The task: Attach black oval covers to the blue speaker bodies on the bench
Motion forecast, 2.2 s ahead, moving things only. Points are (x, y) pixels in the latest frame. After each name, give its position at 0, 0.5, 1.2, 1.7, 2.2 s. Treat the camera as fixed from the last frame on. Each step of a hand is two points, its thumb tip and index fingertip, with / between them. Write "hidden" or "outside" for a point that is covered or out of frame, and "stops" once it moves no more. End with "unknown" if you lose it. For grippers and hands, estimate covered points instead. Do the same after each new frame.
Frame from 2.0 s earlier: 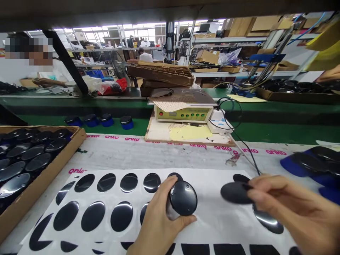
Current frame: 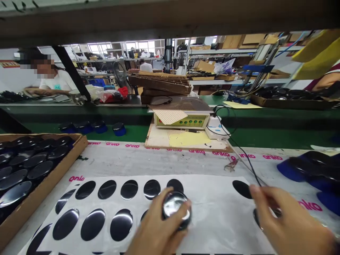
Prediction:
blue speaker with black top: (176, 210) (150, 163) (131, 126) stops
blue speaker with black top: (293, 170) (293, 170) (295, 159) (176, 162) (178, 165)
black oval cover: (176, 209) (150, 160) (130, 123) stops
black test cable with plug: hidden outside outside outside (338, 174)
left hand: (172, 212)/(183, 189) (155, 123)/(154, 123) (207, 209)/(212, 186) (191, 156)/(185, 147) (175, 145)/(191, 151)
right hand: (239, 190)/(242, 195) (330, 225)/(320, 230) (278, 155)/(283, 148) outside (307, 186)/(289, 168)

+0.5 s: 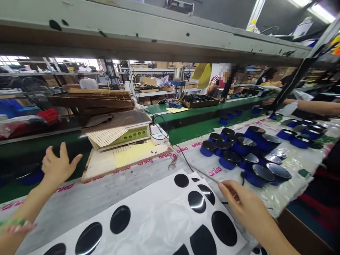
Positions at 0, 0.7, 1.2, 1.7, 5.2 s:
blue speaker with black top: (64, 214) (10, 175) stops
blue speaker with black top: (208, 148) (205, 142) (124, 185) (121, 189) (110, 187)
black oval cover: (87, 199) (55, 160) stops
black test cable with plug: (223, 203) (223, 203) (240, 194) (189, 157) hidden
left hand: (87, 151)/(90, 151) (154, 221)/(155, 194) (126, 175)/(124, 166) (102, 173)/(124, 171) (98, 106)/(93, 103)
right hand: (219, 182)/(219, 187) (192, 145)/(194, 139) (230, 163)/(229, 168) (183, 171)/(174, 162) unknown

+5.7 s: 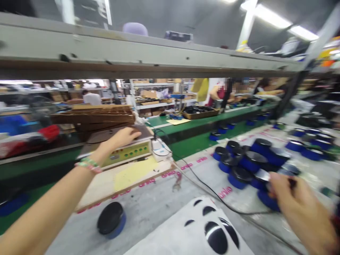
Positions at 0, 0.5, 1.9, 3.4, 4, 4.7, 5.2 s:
blue speaker with black top: (221, 154) (219, 159) (141, 223) (137, 204) (119, 197) stops
blue speaker with black top: hidden hidden hidden hidden (173, 149) (99, 248) (106, 249)
black test cable with plug: (291, 184) (238, 155) (169, 234) hidden (184, 137) (129, 239) (141, 236)
left hand: (143, 134)/(141, 134) (157, 170)/(161, 164) outside/(151, 248) (137, 208)/(136, 189) (142, 179)/(145, 164) (75, 228)/(112, 204) (101, 253)/(107, 198)
right hand: (268, 178)/(276, 187) (217, 160)/(235, 160) (161, 233)/(155, 246) (199, 141)/(203, 139) (174, 143)/(180, 144) (127, 253)/(142, 253) outside

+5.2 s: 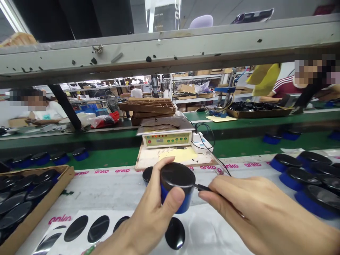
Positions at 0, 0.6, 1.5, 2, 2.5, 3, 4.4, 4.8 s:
blue speaker with black top: (177, 187) (198, 199) (222, 197) (191, 175) hidden hidden (174, 167) (174, 167)
blue speaker with black top: (284, 162) (284, 162) (284, 162) (284, 162) (245, 169) (191, 184) (205, 190) (204, 165)
black test cable with plug: (204, 188) (222, 207) (248, 233) (313, 233) (273, 162) (214, 184) (228, 209) (329, 226)
left hand: (178, 186)/(171, 159) (202, 224)/(219, 221) (241, 227)/(235, 171) (191, 180)/(192, 163) (199, 164)/(206, 158) (184, 179)/(191, 168) (198, 204)/(223, 200) (203, 173)/(200, 152)
right hand: (203, 196)/(219, 211) (207, 200)/(198, 206) (240, 211)/(237, 219) (272, 170)/(281, 180) (248, 177)/(250, 165) (217, 193)/(218, 199) (217, 206)/(214, 215) (265, 154)/(268, 160)

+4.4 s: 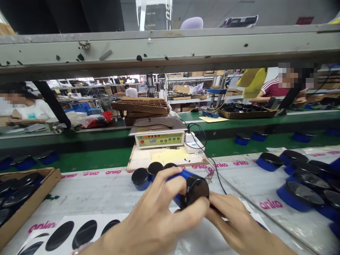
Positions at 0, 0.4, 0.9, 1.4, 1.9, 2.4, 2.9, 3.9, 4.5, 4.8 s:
blue speaker with black top: (190, 190) (192, 165) (185, 169) hidden hidden hidden hidden hidden (184, 171) (184, 171)
blue speaker with black top: (242, 139) (242, 139) (238, 138) (196, 153) (166, 174) (180, 181) (185, 184) (207, 166) (197, 166) (197, 166)
blue speaker with black top: (259, 136) (259, 136) (259, 136) (259, 136) (259, 136) (259, 136) (259, 136) (259, 136) (223, 116) (211, 151)
black test cable with plug: (214, 207) (303, 218) (246, 174) (217, 137) (191, 166) (207, 188) (209, 193) (255, 168) (233, 112) (224, 137)
left hand: (185, 204)/(207, 199) (192, 172)/(191, 152) (188, 178)/(185, 157) (182, 138)/(201, 143) (150, 158)/(182, 166) (191, 198)/(189, 157) (178, 191)/(203, 202) (207, 175)/(213, 155) (201, 144)/(200, 138) (183, 138)/(212, 144)
right hand: (203, 205)/(201, 214) (251, 153)/(253, 158) (231, 134)/(234, 132) (208, 143)/(219, 148) (192, 168)/(190, 184) (196, 179)/(200, 192) (200, 188)/(198, 197) (254, 127)/(259, 127) (221, 117)/(229, 121) (215, 144)/(225, 153)

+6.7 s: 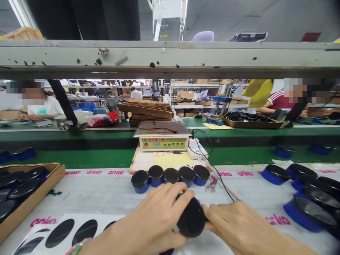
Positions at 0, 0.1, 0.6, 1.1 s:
blue speaker with black top: (140, 181) (140, 181) (140, 181) (145, 186)
blue speaker with black top: (190, 215) (188, 209) (206, 203) (206, 203)
black test cable with plug: (232, 198) (234, 200) (241, 173) (154, 174)
left hand: (184, 232)/(196, 197) (179, 221)/(186, 190) (176, 200)/(177, 169) (150, 201)/(140, 163)
right hand: (213, 225)/(217, 237) (241, 220)/(227, 223) (229, 173)/(241, 179) (141, 198)/(145, 180)

